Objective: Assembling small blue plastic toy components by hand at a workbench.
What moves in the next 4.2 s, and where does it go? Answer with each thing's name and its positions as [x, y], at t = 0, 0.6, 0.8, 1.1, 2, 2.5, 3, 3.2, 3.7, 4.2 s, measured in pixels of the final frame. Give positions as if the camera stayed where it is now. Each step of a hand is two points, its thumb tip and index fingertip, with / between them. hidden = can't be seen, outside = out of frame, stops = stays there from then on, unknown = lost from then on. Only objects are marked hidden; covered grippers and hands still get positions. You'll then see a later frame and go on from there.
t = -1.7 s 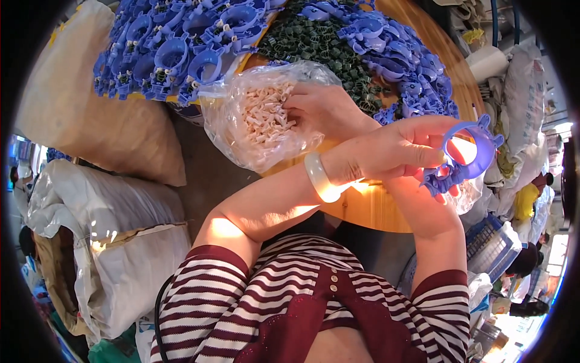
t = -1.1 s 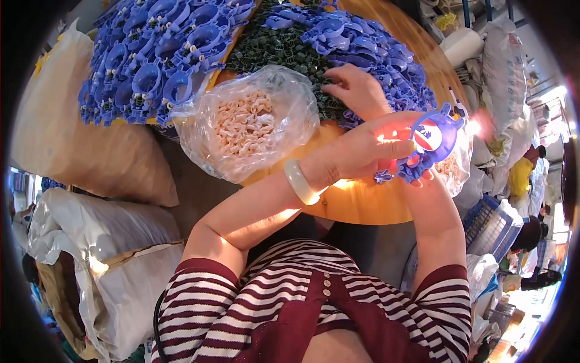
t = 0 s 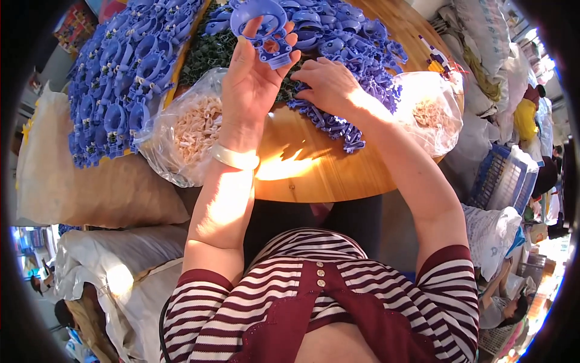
blue bear-shaped toy shell: [264, 29] [261, 30] [271, 31] [319, 54] [344, 75] [342, 74] [347, 76] [350, 77] [349, 75] [323, 59]
small dark green plastic insert: hidden hidden hidden [347, 90] [366, 103] [363, 104] [354, 98] [351, 100] [350, 98] [327, 75]
left hand: [237, 41]/[260, 18] [236, 39]/[258, 18] [248, 39]/[268, 20] [301, 52]/[316, 42] [330, 75]/[343, 63] [324, 69]/[342, 65] [335, 84]/[342, 61] [344, 93]/[346, 64] [342, 91]/[346, 64] [311, 60]/[326, 48]
right hand: [302, 87]/[298, 76] [313, 76]/[302, 63] [332, 74]/[324, 55] [355, 85]/[344, 75] [373, 99]/[365, 90] [368, 105]/[362, 97] [366, 101]/[365, 92] [360, 102]/[361, 95] [359, 105]/[364, 100] [383, 105]/[379, 98]

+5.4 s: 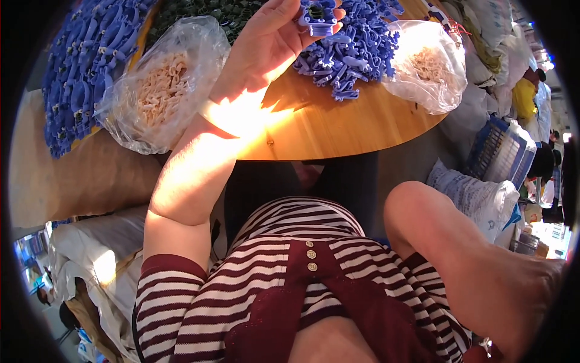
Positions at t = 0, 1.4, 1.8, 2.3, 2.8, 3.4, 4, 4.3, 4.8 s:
blue bear-shaped toy shell: [318, 9] outside outside [316, 7] [355, 46] [348, 53] [352, 56] [349, 56] [326, 33]
small dark green plastic insert: [315, 13] [354, 16] [372, 37] [323, 38] hidden hidden hidden hidden hidden
small pale pink plastic piece: hidden hidden hidden hidden [362, 78] [347, 83] [352, 85] [348, 85] hidden
left hand: outside outside [348, 1]/outside [297, 27]/outside [362, 92]/[345, 20] [353, 97]/[336, 24] [354, 100]/[342, 26] [348, 97]/[337, 29] [334, 67]/[324, 29]
right hand: [457, 278]/[436, 265] [196, 58]/[186, 55] [185, 40]/[184, 40] [403, 32]/[398, 28] [380, 84]/[388, 77] [357, 83]/[365, 76] [364, 87]/[371, 79] [363, 84]/[367, 77] [415, 64]/[412, 58]

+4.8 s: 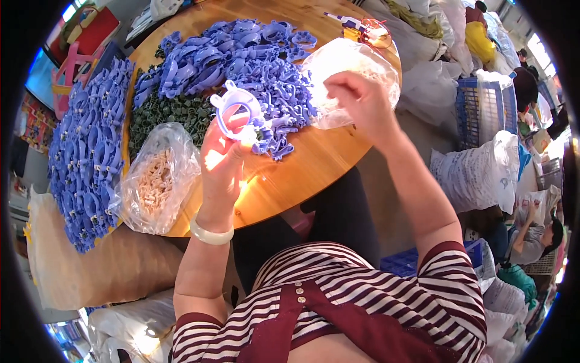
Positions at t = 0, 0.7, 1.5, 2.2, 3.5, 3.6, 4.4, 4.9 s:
blue bear-shaped toy shell: [239, 116] [254, 115] [244, 114] [241, 122] [266, 131] [265, 131] [263, 134] [266, 130]
small pale pink plastic piece: hidden hidden [300, 154] hidden [279, 137] stops
left hand: [251, 142]/[241, 110] [255, 134]/[256, 106] [241, 131]/[246, 106] [241, 144]/[246, 115] [276, 167]/[250, 112] [276, 168]/[249, 113] [274, 169]/[254, 115] [272, 159]/[258, 118]
right hand: [332, 94]/[328, 89] [352, 96]/[351, 93] [306, 157]/[305, 148] [305, 154]/[301, 152] [292, 144]/[287, 135] [291, 145]/[287, 136] [289, 149]/[291, 139] [287, 143]/[290, 139]

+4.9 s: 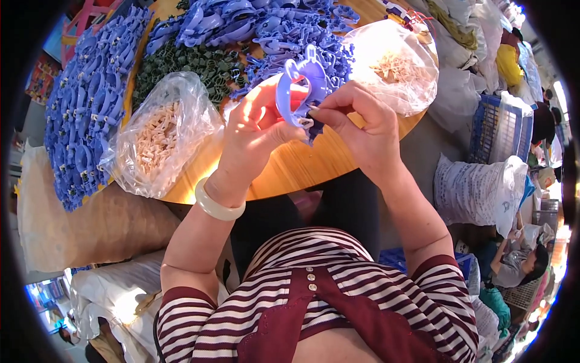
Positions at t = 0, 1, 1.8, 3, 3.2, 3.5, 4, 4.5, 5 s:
blue bear-shaped toy shell: [303, 94] [329, 92] [321, 95] [288, 73] [292, 73] [302, 78] [308, 82] stops
small dark green plastic insert: hidden hidden [303, 109] [278, 93] [284, 94] [291, 100] [298, 104] stops
small blue toy limb: hidden hidden hidden [320, 132] [342, 131] [333, 113] [321, 114] stops
left hand: [305, 129]/[295, 80] [312, 116]/[313, 87] [296, 96]/[310, 89] [267, 89]/[278, 75] [271, 92]/[283, 77] [280, 98]/[289, 82] [291, 103]/[296, 85] [294, 107]/[297, 86] [291, 106]/[297, 91]
right hand: [323, 115]/[329, 110] [353, 77]/[339, 81] [352, 80]/[340, 98] [323, 139]/[323, 127] [343, 133]/[342, 124] [343, 120]/[343, 110] [329, 121]/[329, 106] [332, 117]/[332, 105] [333, 110]/[324, 101]

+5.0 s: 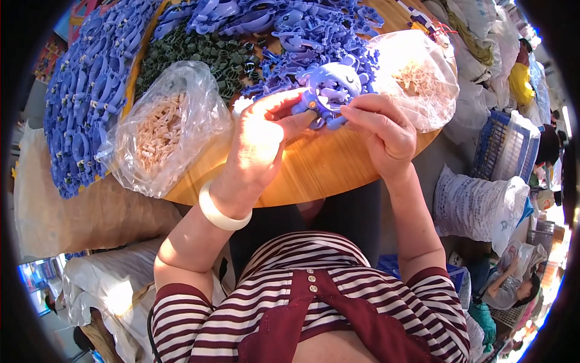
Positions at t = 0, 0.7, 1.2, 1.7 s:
small blue toy limb: [337, 122] [346, 112] [344, 110] hidden
left hand: [308, 111]/[315, 94] [309, 112]/[307, 84] stops
right hand: [352, 121]/[345, 111] [339, 117]/[343, 109] [339, 114]/[340, 115] [338, 110]/[335, 109]

